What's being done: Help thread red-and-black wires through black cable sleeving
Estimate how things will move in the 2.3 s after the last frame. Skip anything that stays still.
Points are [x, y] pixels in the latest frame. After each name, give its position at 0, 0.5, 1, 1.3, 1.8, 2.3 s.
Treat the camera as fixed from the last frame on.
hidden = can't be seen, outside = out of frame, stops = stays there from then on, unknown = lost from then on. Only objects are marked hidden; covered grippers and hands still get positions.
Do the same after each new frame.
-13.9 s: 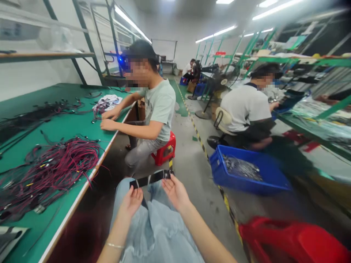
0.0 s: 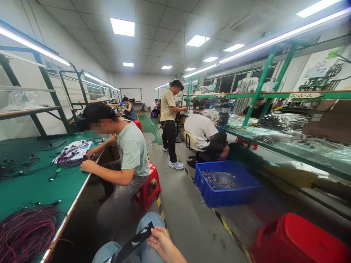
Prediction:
black tape strip: [132, 245] [134, 239] [122, 251] [126, 250] [130, 244] [132, 245]

